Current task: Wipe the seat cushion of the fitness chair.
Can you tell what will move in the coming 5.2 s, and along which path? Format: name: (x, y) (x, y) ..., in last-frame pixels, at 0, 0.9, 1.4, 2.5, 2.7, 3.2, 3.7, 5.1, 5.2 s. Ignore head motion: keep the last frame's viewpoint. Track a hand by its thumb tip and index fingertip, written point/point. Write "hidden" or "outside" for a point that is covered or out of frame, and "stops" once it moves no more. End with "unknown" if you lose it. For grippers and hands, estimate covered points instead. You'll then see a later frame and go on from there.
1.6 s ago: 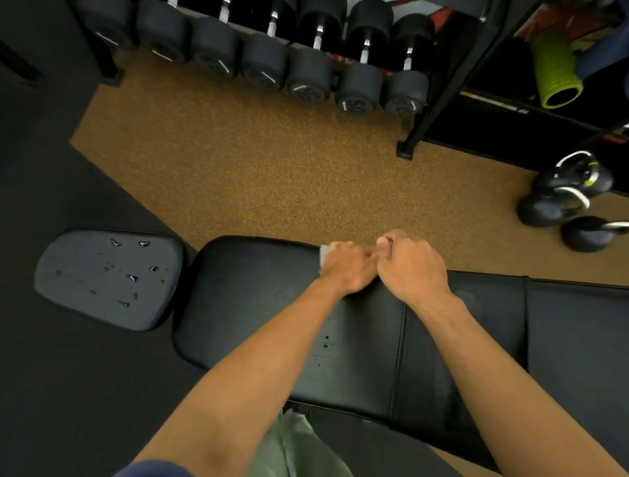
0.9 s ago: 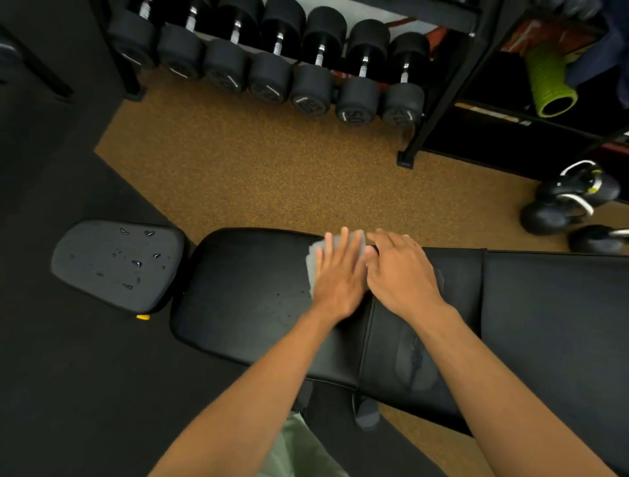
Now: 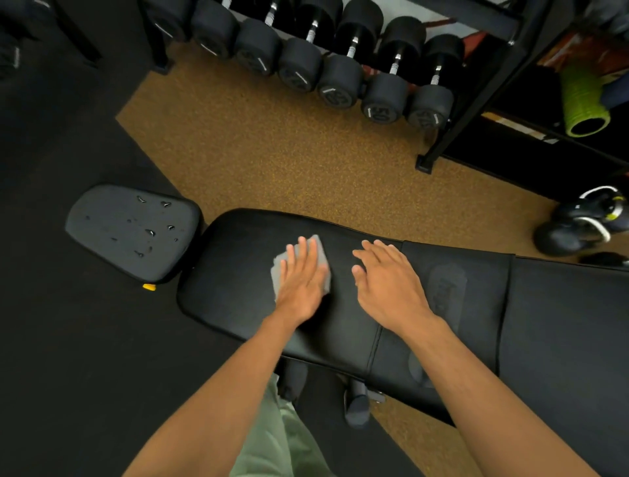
small gray cleaning cloth: (300, 268) (250, 314) (312, 354) (227, 324) (260, 337) (218, 317) (178, 288) (299, 238) (297, 225)
left hand: (313, 269)/(302, 240) (265, 310)/(264, 287) (331, 344)/(286, 340) (199, 317)/(206, 336) (250, 330)/(240, 335) (209, 313)/(221, 328) (169, 285)/(184, 293) (332, 250)/(321, 220) (326, 238)/(319, 204)
right hand: (359, 266)/(359, 248) (316, 290)/(317, 269) (298, 296)/(300, 272) (259, 304)/(261, 281) (261, 294)/(266, 268) (248, 302)/(259, 268) (213, 288)/(222, 258) (292, 215)/(309, 195) (295, 212)/(312, 193)

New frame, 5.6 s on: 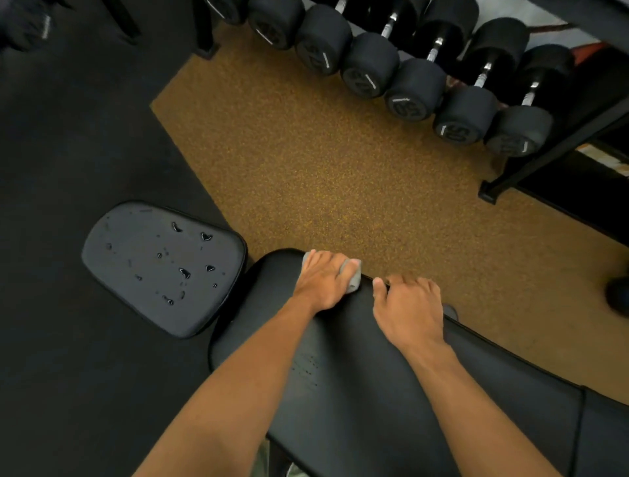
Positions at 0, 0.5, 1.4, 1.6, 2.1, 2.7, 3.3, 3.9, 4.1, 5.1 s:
small gray cleaning cloth: (337, 272) (285, 252) (360, 367) (363, 354) (287, 274) (313, 305) (342, 418) (275, 332) (262, 320) (267, 374)
left hand: (352, 264)/(346, 269) (272, 246)/(274, 252) (422, 393)/(418, 340) (405, 357)/(406, 313) (303, 261)/(297, 243) (337, 302)/(320, 272) (395, 428)/(399, 379) (296, 324)/(291, 295) (281, 310)/(276, 284) (290, 368)/(291, 332)
right hand: (380, 286)/(393, 291) (353, 257)/(369, 284) (381, 286)/(384, 286) (381, 281)/(385, 278) (358, 294)/(368, 273) (354, 295)/(363, 274) (355, 340)/(365, 314) (321, 342)/(333, 316) (316, 338)/(328, 313) (295, 358)/(303, 330)

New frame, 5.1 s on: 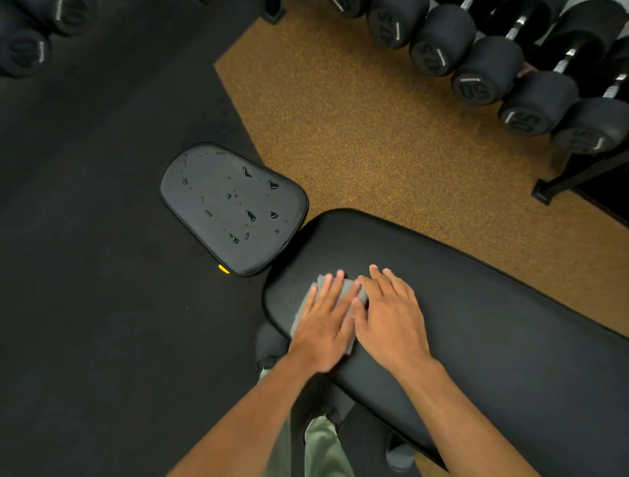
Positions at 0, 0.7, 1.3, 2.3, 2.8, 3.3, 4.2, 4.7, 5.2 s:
small gray cleaning cloth: (328, 313) (286, 287) (342, 222) (391, 356) (346, 294) (585, 396) outside outside outside
left hand: (353, 310)/(353, 280) (283, 282)/(274, 267) (357, 215)/(356, 201) (446, 367)/(459, 329) (363, 288)/(347, 264) outside outside unknown
right hand: (359, 300)/(366, 278) (331, 284)/(340, 264) (374, 261)/(382, 245) (404, 273)/(412, 250) (542, 296)/(549, 268) outside outside outside outside

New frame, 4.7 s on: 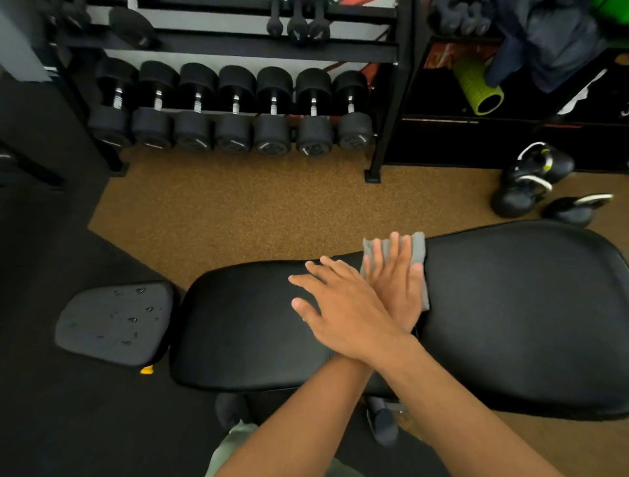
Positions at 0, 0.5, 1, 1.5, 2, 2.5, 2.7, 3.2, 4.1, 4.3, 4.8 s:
small gray cleaning cloth: (394, 314) (409, 299) (455, 325) (510, 347) (414, 361) (411, 340) (421, 356) (453, 330) (478, 260) (579, 260) (517, 367)
right hand: (296, 296)/(293, 271) (426, 250)/(420, 226) (555, 246)/(558, 220) (540, 230)/(537, 206) (441, 336)/(435, 289) (444, 339)/(441, 330) (454, 356)/(461, 369) (579, 340)/(573, 348) outside outside outside

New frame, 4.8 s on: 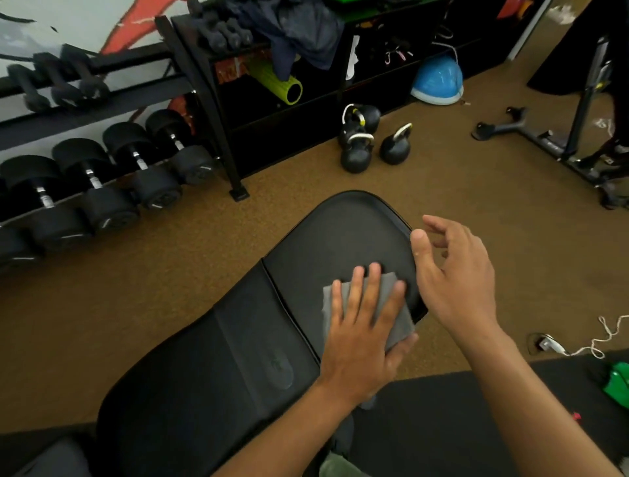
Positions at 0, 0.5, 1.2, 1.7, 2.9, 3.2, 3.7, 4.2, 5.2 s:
small gray cleaning cloth: (368, 315) (286, 241) (391, 356) (330, 230) (290, 220) (345, 272) (318, 293) (293, 295) (296, 367)
left hand: (410, 334)/(393, 281) (298, 224)/(275, 209) (409, 370)/(407, 327) (358, 226)/(341, 197) (289, 208)/(299, 225) (373, 281)/(369, 244) (332, 309)/(339, 272) (318, 292)/(291, 269) (320, 378)/(301, 343)
right hand: (421, 231)/(427, 219) (422, 235)/(431, 222) (415, 231)/(421, 220) (441, 226)/(432, 220) (451, 224)/(443, 216) (424, 230)/(427, 221) (405, 248)/(420, 229) (410, 265)/(425, 245) (367, 330)/(368, 304)

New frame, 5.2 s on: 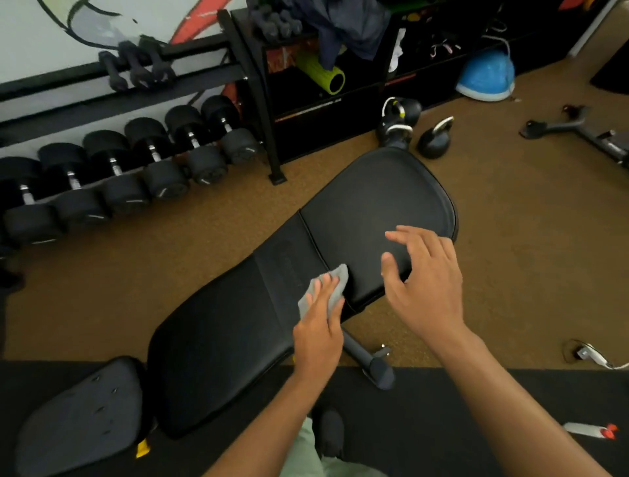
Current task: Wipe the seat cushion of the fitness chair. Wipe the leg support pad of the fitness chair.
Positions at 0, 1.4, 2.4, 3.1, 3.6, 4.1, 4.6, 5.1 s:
small gray cleaning cloth: (323, 293) outside (116, 437) (116, 377) (54, 404) (25, 461) (116, 445) outside
left hand: (343, 302)/(329, 276) outside (138, 428)/(126, 409) (124, 361)/(122, 351) (42, 395)/(46, 413) (0, 465)/(14, 475) (92, 450)/(121, 455) (65, 473)/outside
right hand: (388, 256)/(391, 235) outside (136, 408)/(140, 400) (131, 370)/(140, 359) (111, 379)/(117, 361) (115, 388)/(114, 372) (133, 387)/(132, 371) (135, 389)/(136, 374)

